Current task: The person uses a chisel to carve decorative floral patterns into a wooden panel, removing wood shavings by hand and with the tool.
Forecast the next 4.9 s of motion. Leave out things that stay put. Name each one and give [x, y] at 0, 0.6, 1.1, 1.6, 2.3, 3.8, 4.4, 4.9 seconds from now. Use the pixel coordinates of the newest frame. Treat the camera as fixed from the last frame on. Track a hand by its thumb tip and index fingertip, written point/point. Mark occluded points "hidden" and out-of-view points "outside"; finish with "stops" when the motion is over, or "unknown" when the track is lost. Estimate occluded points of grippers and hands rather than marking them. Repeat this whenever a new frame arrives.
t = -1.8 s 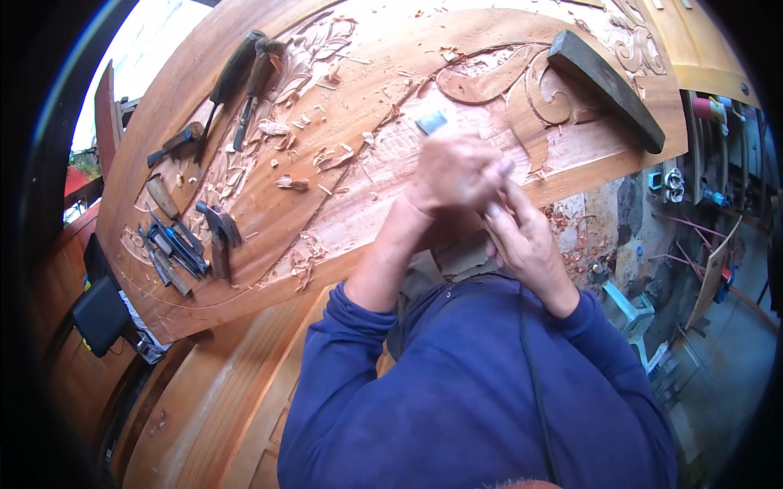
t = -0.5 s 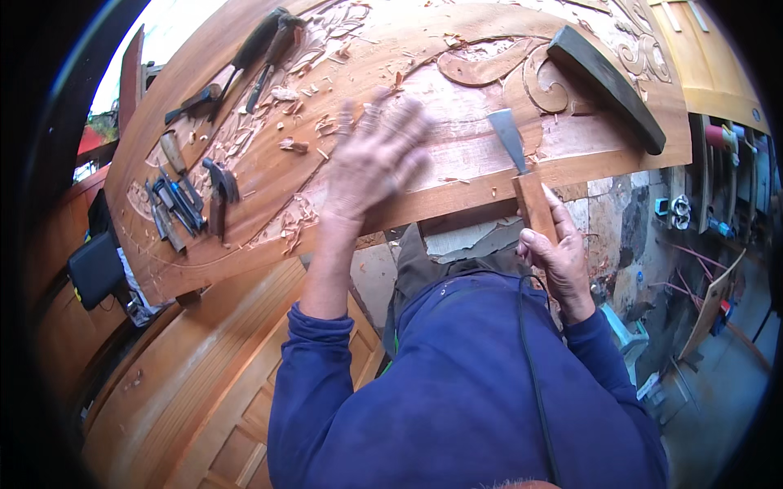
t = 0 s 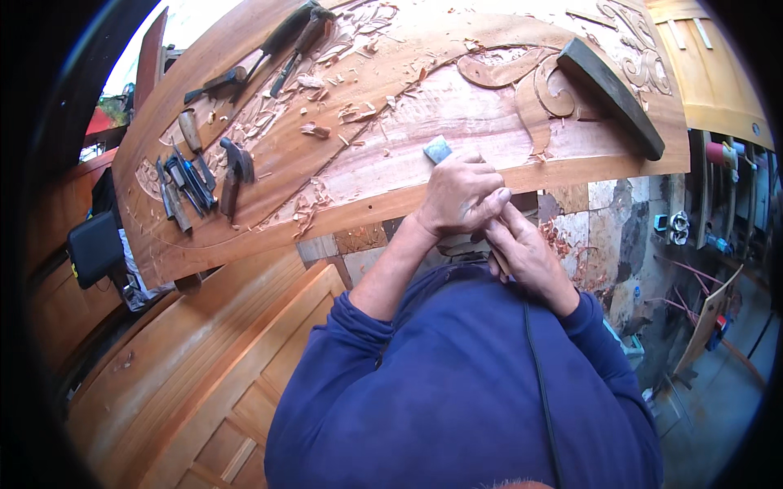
wide flat chisel with wooden handle: [475, 202] [452, 189] [453, 163] [463, 169] [456, 174] [470, 157] [476, 143] [470, 182]
left hand: [507, 195]/[494, 192] [477, 170]/[460, 176] [483, 140]/[468, 145] [489, 155]/[480, 158] [479, 149]/[473, 155] [480, 134]/[475, 139] [482, 114]/[478, 132] [495, 178]/[487, 172]
right hand: [489, 220]/[477, 207] [460, 201]/[454, 178] [458, 167]/[446, 152] [474, 181]/[469, 163] [460, 174]/[454, 158] [548, 209]/[523, 185] [524, 142]/[507, 129] [475, 216]/[471, 185]

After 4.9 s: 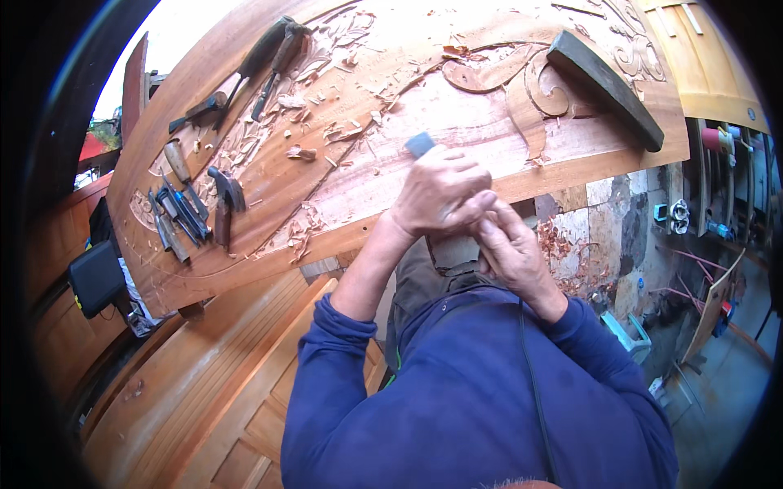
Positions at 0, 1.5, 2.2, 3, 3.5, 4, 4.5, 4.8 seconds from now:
wide flat chisel with wooden handle: [465, 199] [468, 175] [470, 179] [466, 186] [466, 184] [473, 166] [468, 153] [465, 157]
left hand: [491, 194]/[482, 188] [490, 150]/[476, 158] [495, 163]/[480, 166] [494, 166]/[475, 172] [492, 155]/[477, 165] [494, 141]/[476, 152] [490, 130]/[472, 140] [487, 138]/[472, 144]
right hand: [473, 234]/[467, 201] [481, 181]/[474, 159] [488, 191]/[483, 169] [484, 194]/[477, 174] [483, 188]/[472, 173] [485, 179]/[476, 161] [486, 162]/[472, 151] [483, 167]/[476, 145]

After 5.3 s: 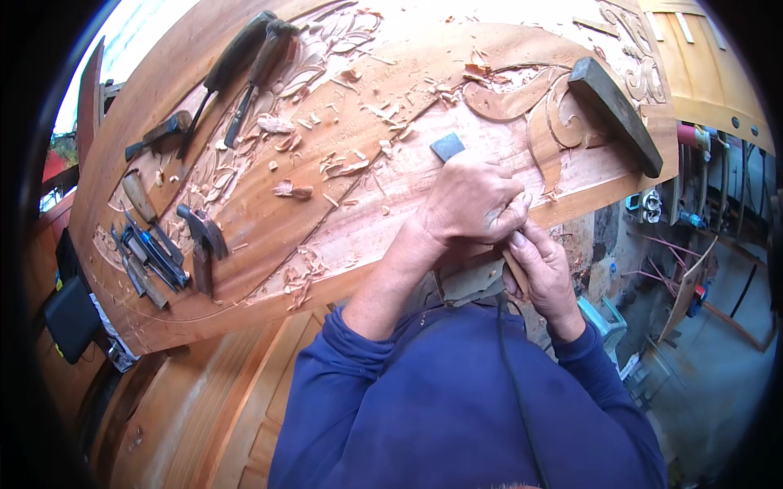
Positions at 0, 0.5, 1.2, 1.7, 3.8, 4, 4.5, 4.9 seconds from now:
wide flat chisel with wooden handle: [492, 220] [506, 176] [552, 184] [480, 257] [470, 278] [471, 283] [480, 266] [480, 286]
left hand: [520, 203]/[500, 205] [529, 149]/[515, 156] [511, 220]/[532, 183] [459, 287]/[454, 268] [503, 253]/[487, 255] [502, 268]/[486, 272] [509, 252]/[494, 255] [509, 273]/[495, 273]
right hand: [513, 242]/[502, 211] [532, 188]/[512, 162] [564, 213]/[559, 182] [505, 288]/[496, 250] [490, 290]/[478, 264] [490, 302]/[477, 277] [497, 285]/[483, 270] [495, 305]/[485, 278]

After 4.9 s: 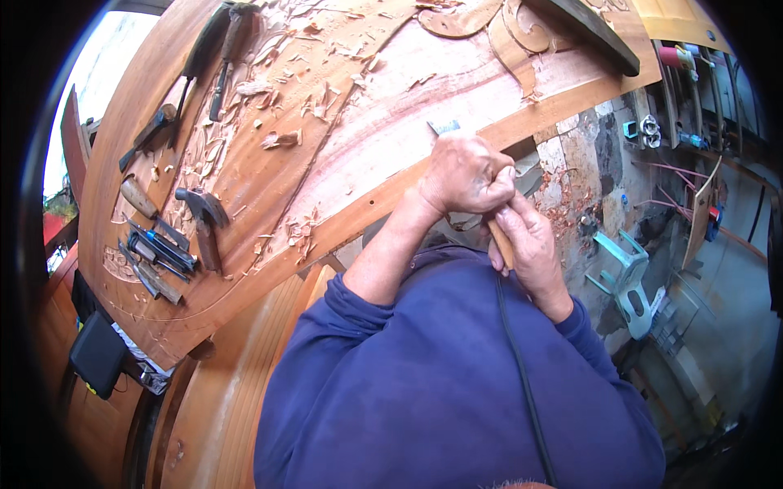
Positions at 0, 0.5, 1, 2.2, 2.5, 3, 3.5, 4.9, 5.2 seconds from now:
wide flat chisel with wooden handle: [481, 198] [480, 193] [493, 176] [519, 142] [525, 158] [523, 148] [528, 141] [521, 116] [528, 124]
left hand: [508, 178]/[494, 183] [505, 167]/[488, 174] [521, 151]/[502, 154] [551, 123]/[528, 133] [552, 145]/[531, 151] [544, 123]/[524, 132] [549, 118]/[532, 127] [548, 96]/[532, 104] [549, 95]/[535, 108]
right hand: [500, 212]/[484, 189] [500, 204]/[480, 185] [516, 182]/[497, 165] [542, 156]/[522, 135] [549, 172]/[527, 162] [543, 158]/[522, 134] [550, 147]/[529, 129] [543, 124]/[524, 110] [550, 127]/[528, 113]

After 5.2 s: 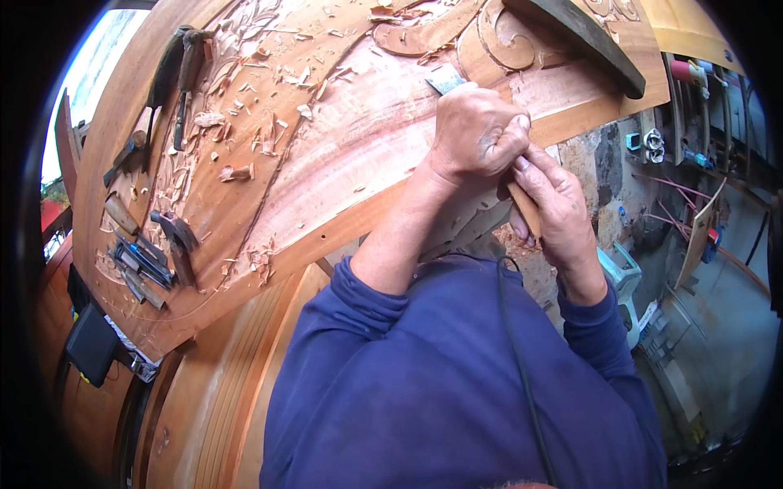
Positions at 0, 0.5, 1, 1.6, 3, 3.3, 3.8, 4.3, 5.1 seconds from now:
wide flat chisel with wooden handle: [497, 159] [482, 155] [473, 168] [423, 157] [384, 235] [377, 223] [386, 210] [381, 184] [391, 195]
left hand: [525, 126]/[508, 139] [526, 149]/[515, 139] [500, 139]/[497, 145] [463, 122]/[462, 137] [410, 206]/[396, 207] [407, 192]/[393, 193] [408, 183]/[395, 187] [417, 167]/[399, 183] [414, 170]/[413, 159]
right hand: [520, 165]/[500, 143] [506, 181]/[491, 146] [495, 174]/[473, 155] [435, 159]/[419, 124] [396, 258]/[380, 231] [389, 239]/[375, 215] [398, 224]/[385, 202] [401, 194]/[384, 187] [403, 200]/[390, 186]

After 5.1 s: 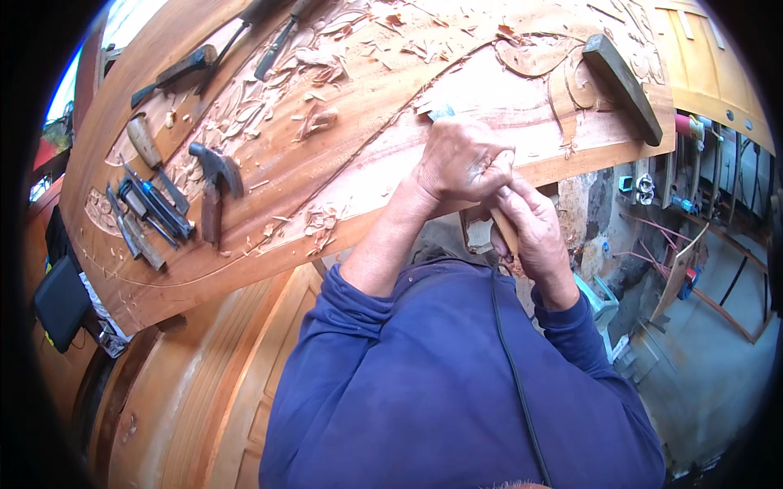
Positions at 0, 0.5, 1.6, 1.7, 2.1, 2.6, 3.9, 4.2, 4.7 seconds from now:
wide flat chisel with wooden handle: [481, 183] [474, 162] [472, 191] [475, 191] [481, 189] [475, 180] [480, 195] [481, 160] [487, 156]
left hand: [507, 166]/[499, 158] [501, 159]/[491, 153] [500, 165]/[485, 173] [502, 169]/[487, 174] [505, 163]/[490, 167] [493, 160]/[477, 167] [511, 177]/[488, 184] [511, 138]/[489, 146] [518, 144]/[505, 150]
right hand: [499, 188]/[480, 175] [499, 196]/[492, 162] [492, 199]/[474, 175] [497, 194]/[480, 172] [513, 205]/[511, 171] [543, 257]/[519, 229] [495, 218]/[494, 181] [496, 184]/[495, 150] [506, 188]/[505, 153]

